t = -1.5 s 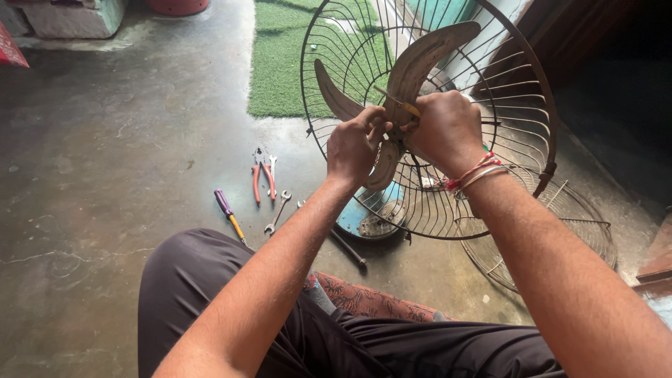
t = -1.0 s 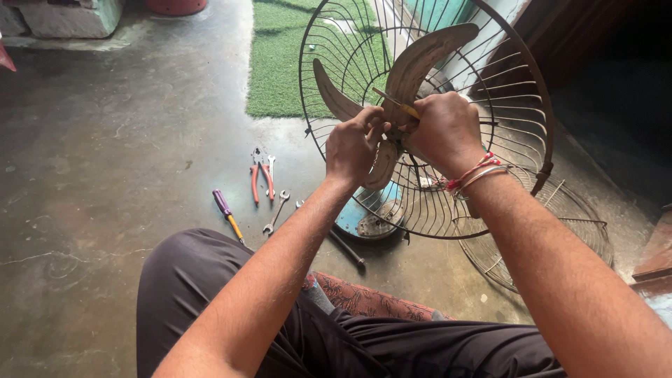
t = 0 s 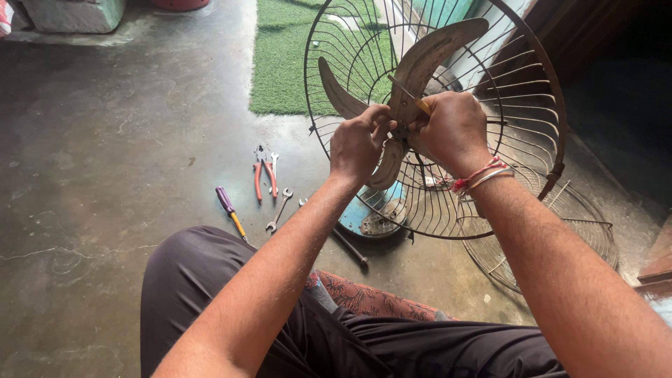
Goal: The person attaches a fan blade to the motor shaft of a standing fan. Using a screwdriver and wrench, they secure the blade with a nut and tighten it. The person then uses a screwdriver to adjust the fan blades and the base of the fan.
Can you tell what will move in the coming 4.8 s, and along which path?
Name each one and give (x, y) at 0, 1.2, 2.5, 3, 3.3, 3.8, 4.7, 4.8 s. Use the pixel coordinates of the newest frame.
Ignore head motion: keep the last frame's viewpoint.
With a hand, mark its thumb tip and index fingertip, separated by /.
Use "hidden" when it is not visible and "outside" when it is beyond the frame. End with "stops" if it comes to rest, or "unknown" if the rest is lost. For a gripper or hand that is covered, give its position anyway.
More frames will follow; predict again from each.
yellow screwdriver with green handle: (423, 107) (417, 106) (418, 107) (426, 107) (446, 106) (441, 113) (436, 105) (434, 106)
right hand: (412, 124)/(413, 118) (400, 124)/(416, 118) (408, 125)/(411, 119) (415, 130)/(427, 120) (465, 123)/(461, 110) (464, 108)/(466, 96) (449, 101)/(462, 107) (449, 96)/(463, 106)

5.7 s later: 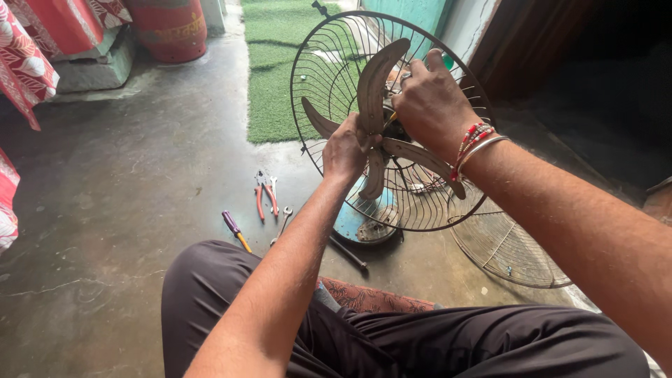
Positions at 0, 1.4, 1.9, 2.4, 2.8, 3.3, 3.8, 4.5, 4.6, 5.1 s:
right hand: (404, 103)/(419, 114) (402, 117)/(437, 108) (406, 98)/(438, 109) (410, 101)/(429, 99) (403, 100)/(413, 103) (408, 99)/(418, 104) (401, 98)/(427, 99) (408, 94)/(432, 98) (406, 99)/(415, 96) (403, 93)/(414, 98)

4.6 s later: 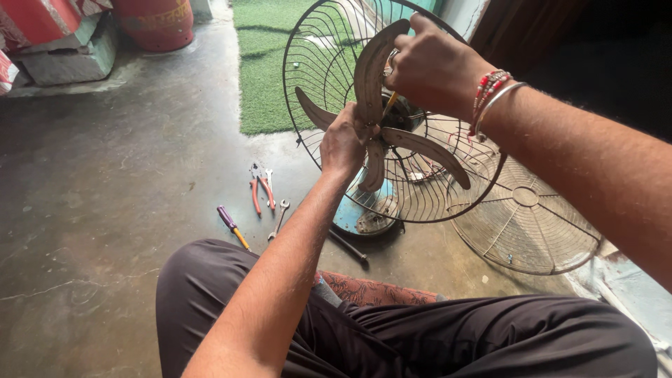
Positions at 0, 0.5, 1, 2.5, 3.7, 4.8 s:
right hand: (406, 83)/(415, 80) (402, 77)/(414, 82) (404, 76)/(430, 87) (406, 90)/(438, 91) (404, 85)/(424, 85) (405, 86)/(415, 86)

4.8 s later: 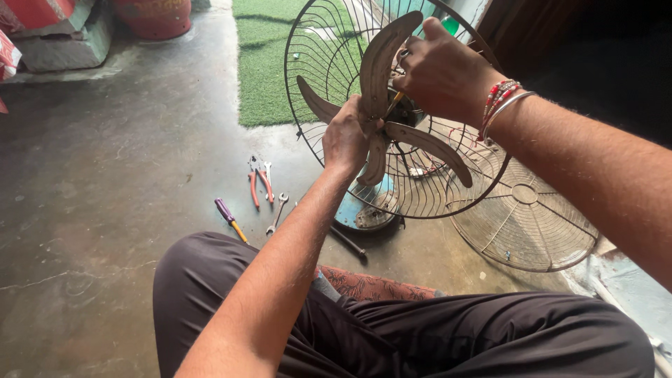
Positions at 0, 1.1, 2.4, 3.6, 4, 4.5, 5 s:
right hand: (407, 82)/(418, 82) (404, 86)/(423, 83) (399, 95)/(441, 91) (407, 86)/(437, 94) (411, 82)/(427, 87) (419, 86)/(433, 92) (409, 104)/(431, 91)

